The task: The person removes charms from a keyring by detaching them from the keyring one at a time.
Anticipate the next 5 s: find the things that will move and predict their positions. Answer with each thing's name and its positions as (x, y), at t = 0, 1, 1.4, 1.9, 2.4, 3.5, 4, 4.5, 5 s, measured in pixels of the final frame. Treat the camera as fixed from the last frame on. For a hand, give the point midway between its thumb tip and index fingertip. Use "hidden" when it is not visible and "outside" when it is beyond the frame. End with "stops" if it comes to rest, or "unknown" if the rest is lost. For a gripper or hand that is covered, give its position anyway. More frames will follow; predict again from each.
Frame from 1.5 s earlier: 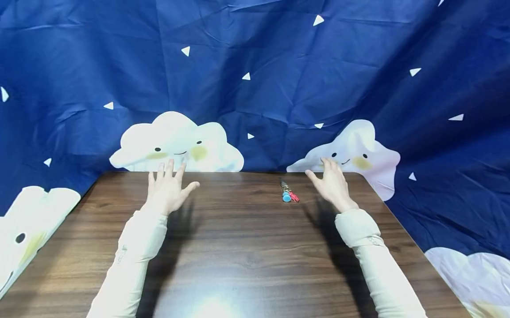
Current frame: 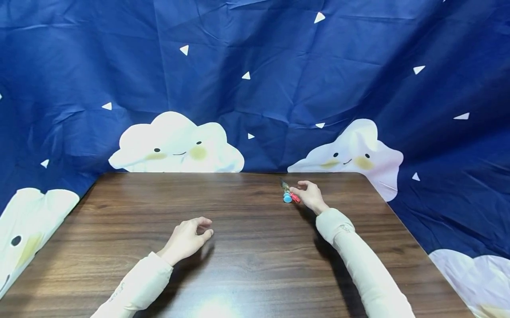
metal keyring with clasp: (285, 185) (284, 189) (283, 190) (283, 194) (285, 197) (274, 196) (263, 204) stops
red charm: (295, 198) (293, 195) (293, 195) (291, 195) (292, 189) (283, 185) (271, 193) (271, 196) (273, 202)
light blue figure charm: (288, 198) (287, 198) (289, 199) (292, 200) (296, 192) (288, 187) (279, 195) (278, 198) (280, 203)
left hand: (219, 227) (223, 232) (223, 232) (224, 233) (227, 233) (247, 218) (261, 204) (268, 210) (264, 204)
right hand: (301, 185) (296, 196) (291, 198) (293, 199) (294, 191) (284, 187) (273, 196) (273, 200) (272, 205)

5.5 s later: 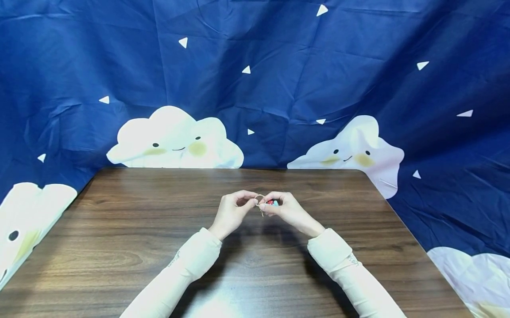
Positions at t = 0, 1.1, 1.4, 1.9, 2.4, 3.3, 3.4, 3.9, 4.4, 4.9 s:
light blue figure charm: (276, 203) (257, 216) (251, 215) (254, 217) (252, 221) (253, 215) (255, 215) (253, 216) (254, 219) (253, 225)
left hand: (264, 198) (261, 200) (262, 196) (260, 196) (263, 200) (260, 198) (262, 200) (260, 204) (257, 208) (254, 208)

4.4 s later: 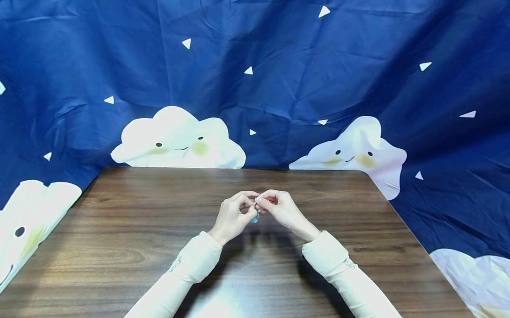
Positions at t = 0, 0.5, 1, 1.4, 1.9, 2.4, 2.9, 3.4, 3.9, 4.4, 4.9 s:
left hand: (258, 208) (256, 207) (256, 206) (258, 205) (261, 205) (259, 204) (259, 201) (258, 199) (257, 198) (257, 198) (261, 202)

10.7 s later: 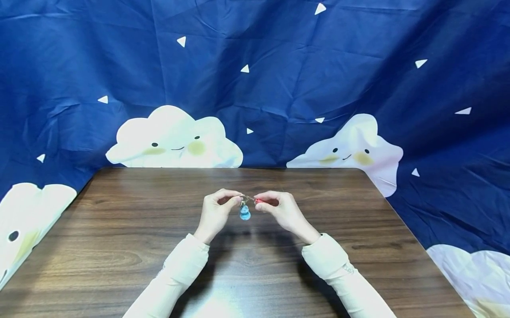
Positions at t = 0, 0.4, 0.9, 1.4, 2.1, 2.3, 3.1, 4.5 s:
metal keyring with clasp: (244, 199) (243, 200) (240, 196) (240, 195) (241, 193) (231, 188) (236, 202) (236, 201)
red charm: (260, 201) (267, 198) (265, 199) (264, 199) (264, 199) (267, 200) (267, 186) (268, 197)
light blue figure charm: (245, 213) (245, 215) (243, 211) (245, 209) (247, 207) (241, 203) (239, 218) (238, 216)
left hand: (248, 195) (247, 196) (244, 194) (244, 192) (244, 191) (236, 186) (241, 200) (239, 199)
right hand: (260, 202) (264, 198) (263, 199) (264, 199) (263, 199) (267, 200) (269, 188) (276, 193)

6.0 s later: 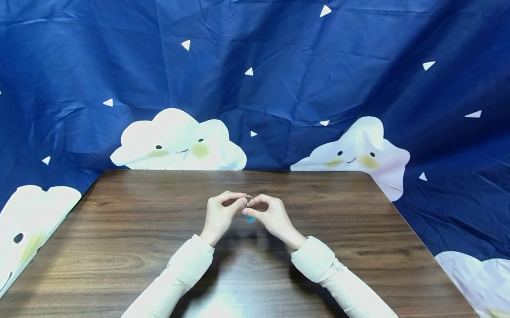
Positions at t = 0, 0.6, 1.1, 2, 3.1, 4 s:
metal keyring with clasp: (248, 201) (248, 203) (248, 204) (252, 213) stops
light blue figure charm: (250, 218) (256, 216) (268, 210) (269, 210) hidden (271, 212)
left hand: (252, 196) (251, 197) (250, 199) (257, 204) (260, 209) (260, 208)

